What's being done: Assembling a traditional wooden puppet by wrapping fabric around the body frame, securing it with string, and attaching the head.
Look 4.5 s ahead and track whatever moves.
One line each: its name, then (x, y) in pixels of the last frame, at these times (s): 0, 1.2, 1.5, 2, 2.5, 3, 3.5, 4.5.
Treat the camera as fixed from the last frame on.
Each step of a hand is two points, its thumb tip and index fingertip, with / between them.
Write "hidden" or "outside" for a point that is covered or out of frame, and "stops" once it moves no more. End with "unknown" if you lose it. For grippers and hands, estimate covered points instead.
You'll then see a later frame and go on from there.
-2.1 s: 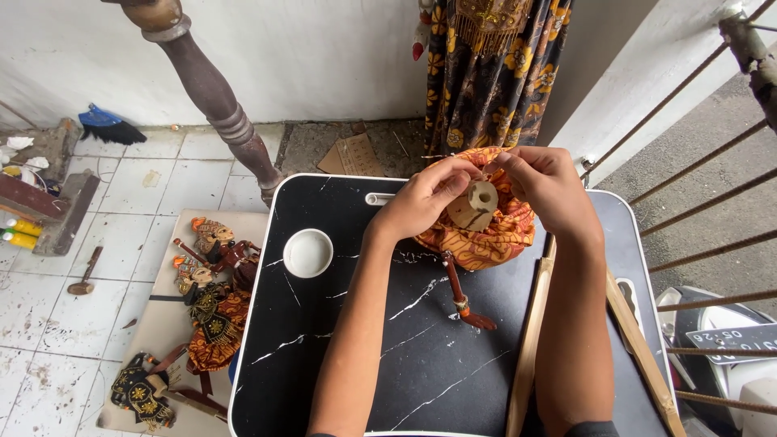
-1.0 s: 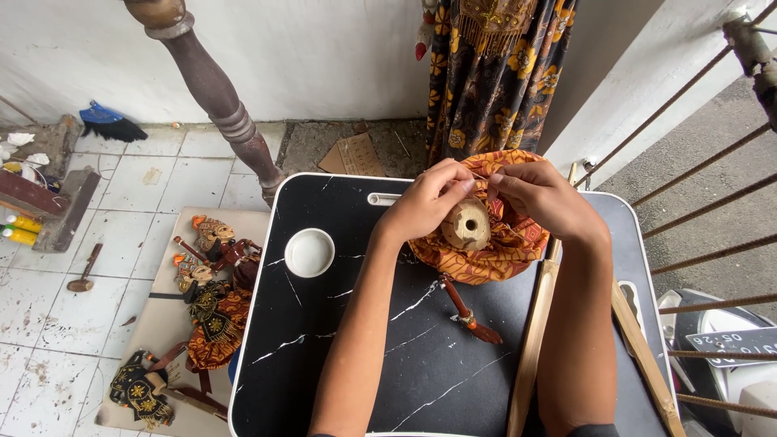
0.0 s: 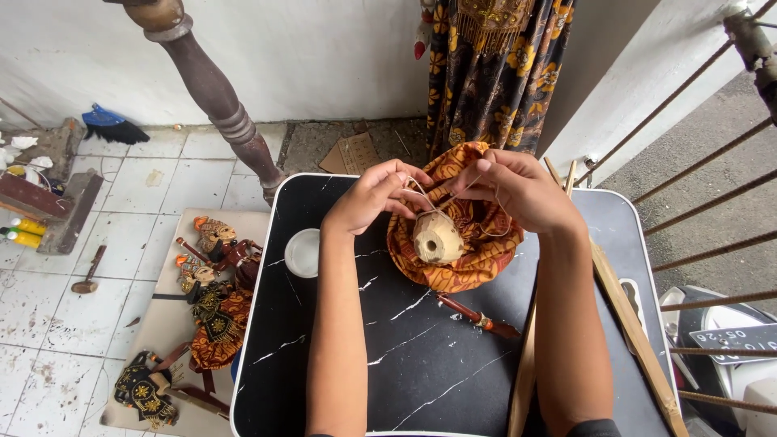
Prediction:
thin cream string: (435, 204) (427, 195) (438, 205) (444, 214) (467, 214) (458, 196) (450, 203) (452, 196)
left hand: (406, 173)/(413, 184) (380, 143)/(382, 165) (410, 154)/(413, 177) (422, 166)/(412, 190) (435, 196)/(427, 194) (412, 207)/(407, 218) (439, 169)/(441, 189) (439, 181)/(452, 176)
right hand: (477, 162)/(492, 189) (462, 180)/(485, 207) (460, 163)/(475, 195) (463, 175)/(484, 194) (468, 164)/(483, 188) (486, 155)/(490, 181) (471, 160)/(471, 181) (457, 178)/(449, 161)

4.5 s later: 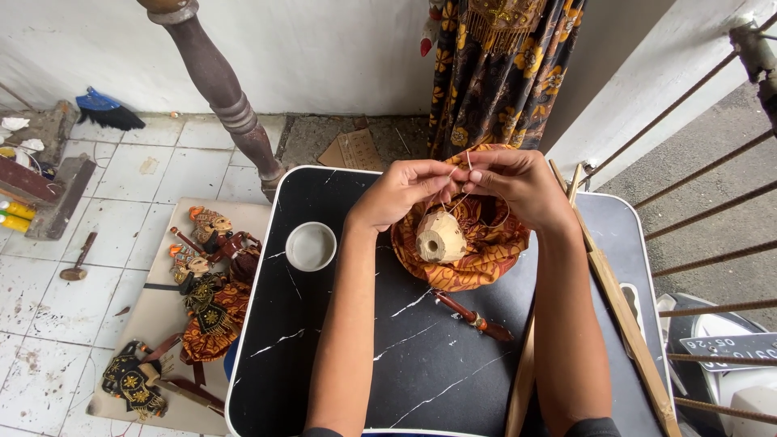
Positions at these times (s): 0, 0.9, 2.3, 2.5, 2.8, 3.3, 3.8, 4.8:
right hand: (467, 176)/(460, 158) (463, 177)/(467, 170) (458, 175)/(463, 169) (457, 174)/(462, 171) (457, 177)/(459, 172) (454, 176)/(456, 169) (447, 176)/(449, 169) (467, 173)/(458, 175)

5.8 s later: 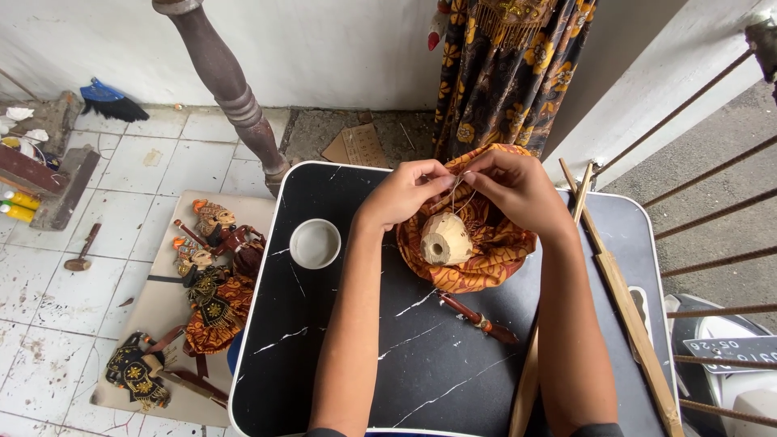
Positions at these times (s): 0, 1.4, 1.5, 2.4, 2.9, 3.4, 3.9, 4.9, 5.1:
wooden puppet body with orange batik cloth: (464, 228) (465, 228) (464, 228) (461, 235) (462, 228) (463, 227) (466, 222) (469, 221) (468, 210)
thin cream string: (454, 192) (448, 213) (447, 213) (442, 224) (453, 217) (457, 225) (457, 225) hidden hidden
left hand: (450, 179)/(455, 180) (435, 195)/(422, 203) (432, 192)/(418, 203) (417, 207)/(407, 214) (430, 189)/(429, 190) (458, 208)/(436, 169) (426, 147)/(445, 181) (446, 178)/(437, 146) (449, 149)/(418, 115)
right hand: (466, 177)/(462, 177) (470, 213)/(471, 224) (477, 217)/(480, 228) (478, 235)/(474, 242) (482, 206)/(469, 207) (495, 200)/(525, 167) (508, 182)/(492, 151) (500, 223)/(490, 209) (506, 248)/(475, 234)

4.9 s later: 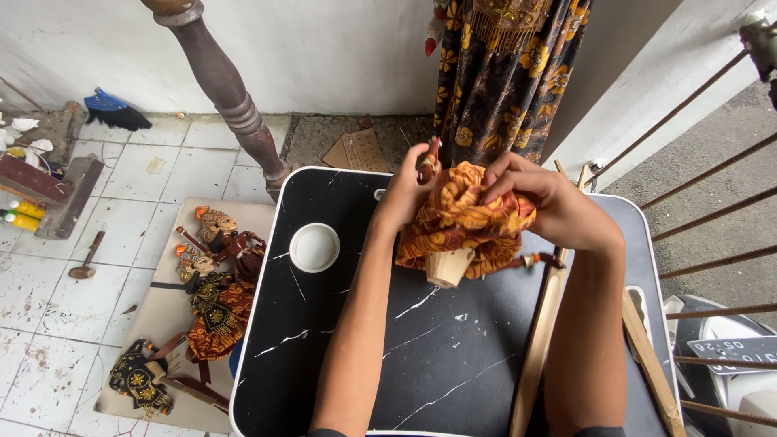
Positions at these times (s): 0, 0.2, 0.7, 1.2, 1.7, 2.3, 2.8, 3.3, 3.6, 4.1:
wooden puppet body with orange batik cloth: (463, 222) (461, 211) (457, 208) (452, 193) (456, 208) (465, 208) (454, 207) (453, 209) (450, 216) (453, 232)
left hand: (440, 180)/(431, 150) (441, 152)/(412, 120) (430, 141)/(393, 109) (400, 131)/(364, 113) (396, 133)/(377, 116) (432, 132)/(428, 125) (424, 147)/(413, 123) (411, 164)/(434, 128) (422, 170)/(443, 147) (447, 153)/(457, 163)
right hand: (491, 224)/(481, 209) (498, 248)/(467, 234) (481, 256)/(478, 240) (493, 192)/(496, 181) (475, 202)/(483, 163) (498, 196)/(484, 164) (461, 205)/(452, 169) (504, 219)/(490, 150) (493, 231)/(471, 142) (504, 243)/(482, 164)

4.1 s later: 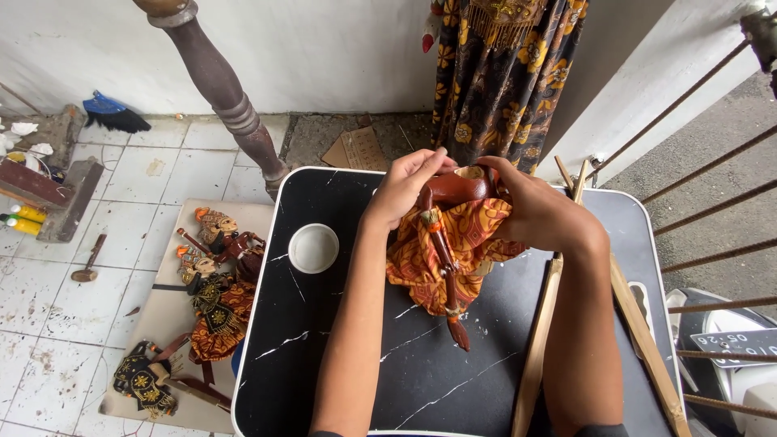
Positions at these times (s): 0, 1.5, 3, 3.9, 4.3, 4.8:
wooden puppet body with orange batik cloth: (452, 231) (449, 240) (431, 235) (431, 235) (431, 235) (433, 241)
tapered wooden rod: (543, 310) (543, 310) (589, 306) (577, 316) (567, 358) (529, 404)
left hand: (444, 152)/(454, 162) (469, 196)/(477, 170) (608, 196)/(613, 189) (589, 208)/(587, 184) (576, 206)/(577, 184) (500, 247)/(499, 206)
right hand: (503, 241)/(480, 162) (466, 218)/(476, 173) (630, 208)/(619, 190) (601, 205)/(611, 173) (562, 243)/(577, 184) (512, 284)/(508, 213)

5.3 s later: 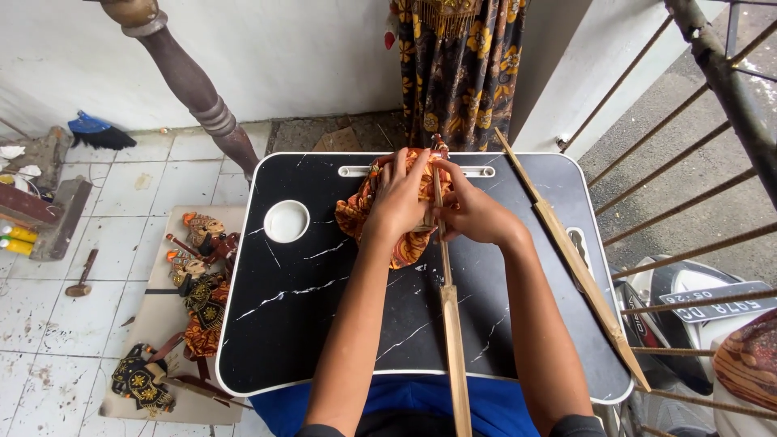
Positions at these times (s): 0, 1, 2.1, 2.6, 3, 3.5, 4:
wooden puppet body with orange batik cloth: (391, 206) (400, 181) (399, 178) (399, 179) (401, 183) stops
tapered wooden rod: (452, 316) (450, 314) (445, 313) (441, 310) (465, 286) (448, 298) (436, 281)
left hand: (420, 205)/(426, 151) (423, 138)/(421, 120) (422, 135)/(419, 118) (422, 135)/(416, 116) (424, 147)/(419, 122) (422, 150)/(416, 121) (425, 160)/(418, 128)
right hand: (430, 214)/(423, 166) (438, 212)/(428, 174) (428, 230)/(425, 159) (426, 216)/(431, 150) (423, 193)/(444, 141) (424, 246)/(431, 170) (417, 220)/(441, 153)

